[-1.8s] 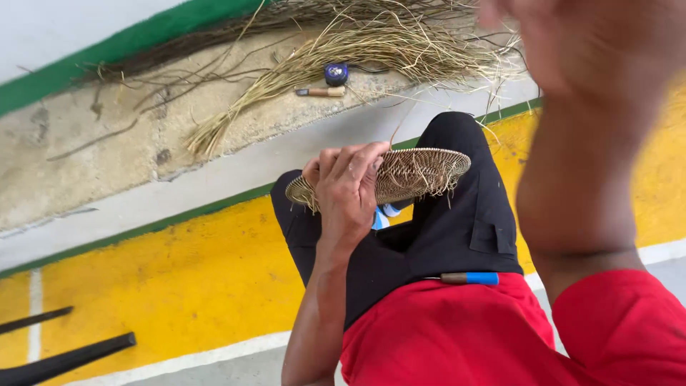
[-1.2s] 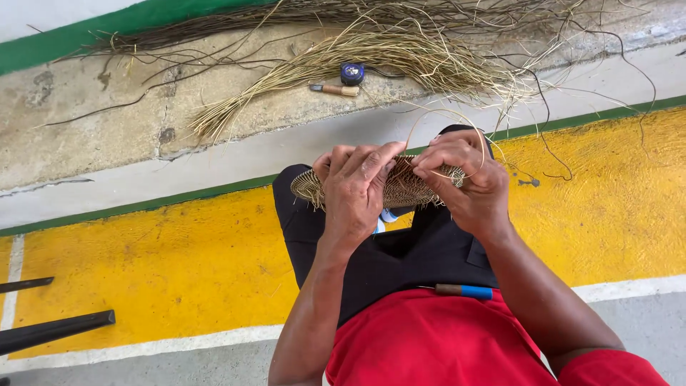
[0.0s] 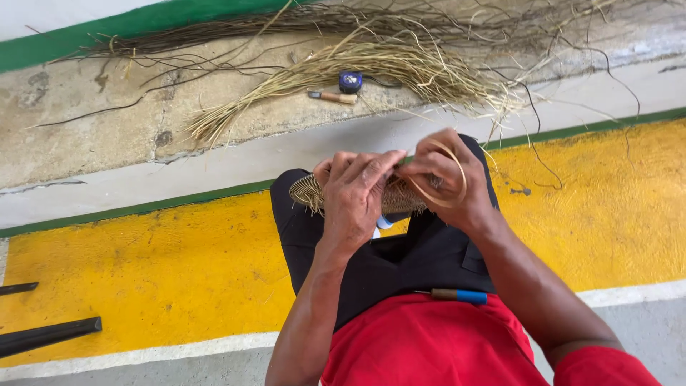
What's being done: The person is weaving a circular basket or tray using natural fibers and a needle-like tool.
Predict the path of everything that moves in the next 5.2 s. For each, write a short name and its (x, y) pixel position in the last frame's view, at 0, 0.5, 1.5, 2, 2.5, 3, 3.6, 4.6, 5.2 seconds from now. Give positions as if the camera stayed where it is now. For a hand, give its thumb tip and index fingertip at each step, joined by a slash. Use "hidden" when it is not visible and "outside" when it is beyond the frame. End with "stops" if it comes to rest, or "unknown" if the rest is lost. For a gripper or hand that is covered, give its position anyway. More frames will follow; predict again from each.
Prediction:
round woven tray: (378, 189) (390, 189) (395, 189) (390, 186) (387, 187) (390, 192) (392, 189) (387, 184) (382, 178)
thin pale fiber strand: (463, 182) (408, 200) (412, 111) (436, 116) (432, 154) (419, 201) (402, 178) (400, 102) (433, 114)
left hand: (391, 176)/(401, 155) (394, 179)/(408, 166) (390, 168)/(384, 147) (387, 171)/(399, 152) (387, 170)/(394, 148) (386, 175)/(396, 156) (391, 175)/(402, 157) (389, 160)/(399, 143) (391, 148)/(397, 128)
right hand: (403, 180)/(409, 171) (401, 135)/(399, 134) outside (417, 174)/(420, 165) (397, 174)/(402, 164) (417, 181)/(405, 166) (393, 125)/(378, 117) (428, 149)/(445, 127) (536, 157)/(534, 148)

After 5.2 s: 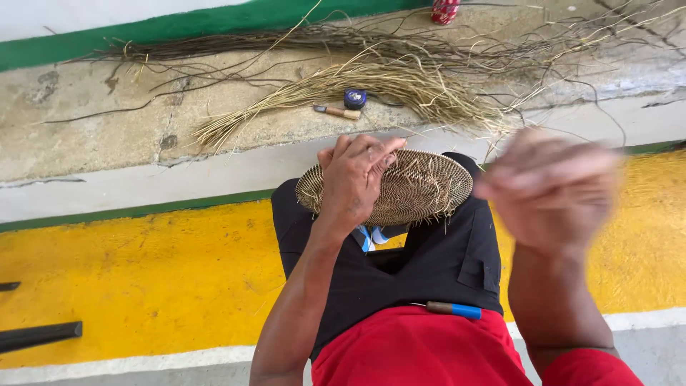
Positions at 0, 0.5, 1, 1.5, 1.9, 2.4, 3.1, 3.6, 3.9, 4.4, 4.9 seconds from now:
round woven tray: (385, 188) (384, 202) (383, 202) (384, 202) (391, 202) (391, 206) (391, 197) (386, 198) (385, 199) (384, 202) (397, 199)
thin pale fiber strand: (439, 129) (488, 127) (480, 131) (488, 164) (438, 218) (424, 159) (469, 90) (452, 106) (452, 110) (449, 160) (433, 204)
left hand: (395, 160)/(402, 142) (406, 173)/(419, 151) (406, 176)/(419, 152) (403, 181)/(422, 158) (407, 180)/(420, 167) (404, 176)/(418, 164) (405, 165)/(409, 150) (405, 172)/(410, 151) (406, 174)/(411, 151) (396, 170)/(410, 147) (395, 172)/(411, 158)
right hand: (531, 173)/(529, 164) (429, 181)/(443, 174) (420, 184)/(431, 175) (425, 179)/(432, 170) (415, 153)/(412, 148) (414, 112)/(422, 129) (480, 127)/(486, 115) (418, 166)/(427, 160) (416, 169)/(423, 163) (406, 170)/(413, 163) (423, 160)/(416, 151)

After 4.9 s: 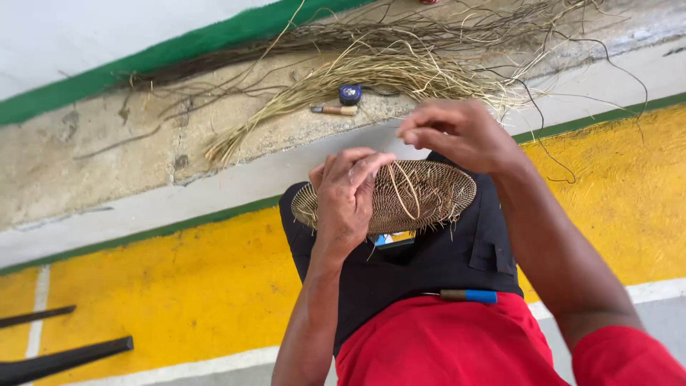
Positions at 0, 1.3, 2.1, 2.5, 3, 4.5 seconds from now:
round woven tray: (384, 197) (396, 190) (376, 195) (382, 200) (371, 224) (351, 171)
thin pale fiber strand: (407, 202) (385, 111) (426, 158) stops
left hand: (379, 171)/(391, 155) (346, 168)/(327, 136) (307, 187)/(305, 180) (310, 205)/(308, 198) (288, 218)/(276, 201) (277, 203)/(278, 186)
right hand: (408, 154)/(399, 146) (400, 89)/(390, 111) (449, 188)/(442, 187) (455, 193)/(446, 182) (445, 230)/(440, 217) (430, 171)/(423, 172)

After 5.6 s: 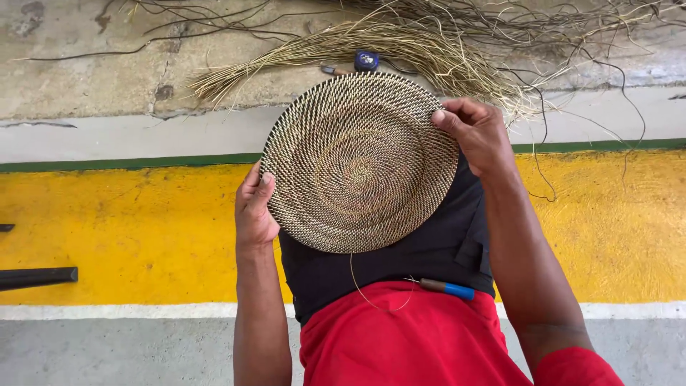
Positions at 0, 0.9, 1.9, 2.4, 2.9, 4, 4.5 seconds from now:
round woven tray: (359, 163) (367, 162) (368, 190) (384, 195) stops
thin pale fiber strand: (370, 300) (370, 300) (370, 300) (370, 300) (471, 122) (508, 176) (483, 186)
left hand: (269, 176)/(274, 152) (284, 173)/(285, 148) (285, 148)/(273, 129) (435, 172)/(431, 158) (425, 155)/(432, 143) (417, 176)/(454, 152) (413, 177)/(448, 153)
right hand: (434, 118)/(435, 111) (415, 90)/(417, 89) (419, 195)/(419, 183) (457, 185)/(450, 174) (597, 150)/(578, 146) (437, 174)/(458, 172) (426, 181)/(446, 175)

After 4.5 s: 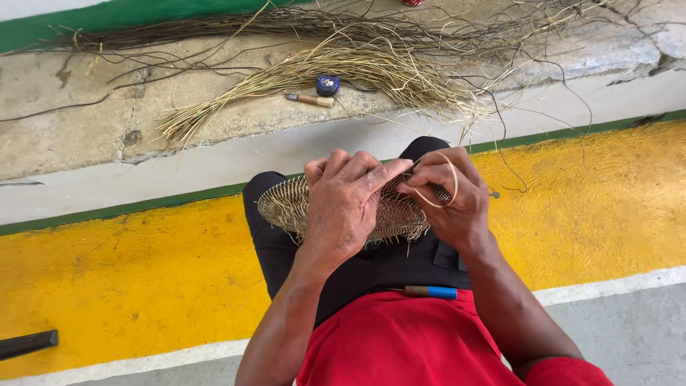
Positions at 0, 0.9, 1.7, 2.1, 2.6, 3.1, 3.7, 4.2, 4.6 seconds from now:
round woven tray: (352, 207) (378, 201) (377, 203) (370, 205) (368, 208) (367, 208) (375, 210) (377, 215) (385, 212)
thin pale fiber strand: (454, 182) (400, 180) (438, 121) (414, 166) (418, 174) (413, 176) (387, 213) (379, 189) (382, 140)
left hand: (381, 187)/(408, 160) (389, 184)/(387, 174) (379, 180)/(396, 164) (383, 181)/(399, 162) (383, 181)/(398, 164) (381, 182)/(397, 165) (375, 194)/(401, 182) (379, 189)/(390, 177) (379, 182)/(383, 174)
right hand: (396, 188)/(413, 179) (406, 153)/(391, 151) (523, 168)/(520, 155) (406, 198)/(414, 188) (400, 195)/(409, 186) (395, 193)/(405, 184) (390, 164)/(380, 159) (377, 139)/(399, 154) (399, 19)/(413, 55)

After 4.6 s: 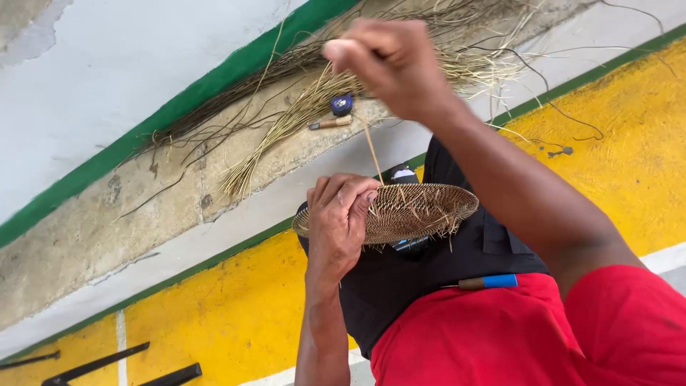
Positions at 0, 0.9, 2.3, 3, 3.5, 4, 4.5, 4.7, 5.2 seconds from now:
round woven tray: (386, 213) (369, 210) (375, 217) (373, 213) (365, 215) (365, 219) (377, 216) stops
thin pale fiber strand: (372, 148) (403, 155) (379, 183) (360, 144) (392, 162) (392, 173) (391, 218) (376, 189) (365, 158)
left hand: (373, 188)/(376, 179) (375, 185)/(379, 165) (371, 195)/(368, 186) (365, 190)/(371, 177) (367, 187)/(371, 169) (367, 188)/(370, 170) (372, 199)/(380, 185) stops
right hand: (337, 48)/(365, 69) (400, 192)/(400, 185) (363, 151)/(376, 155) (406, 180)/(385, 165) (390, 199)/(389, 191) (389, 195)/(383, 188) (383, 175)/(373, 170) (378, 161)/(372, 159) (351, 119)/(374, 124)

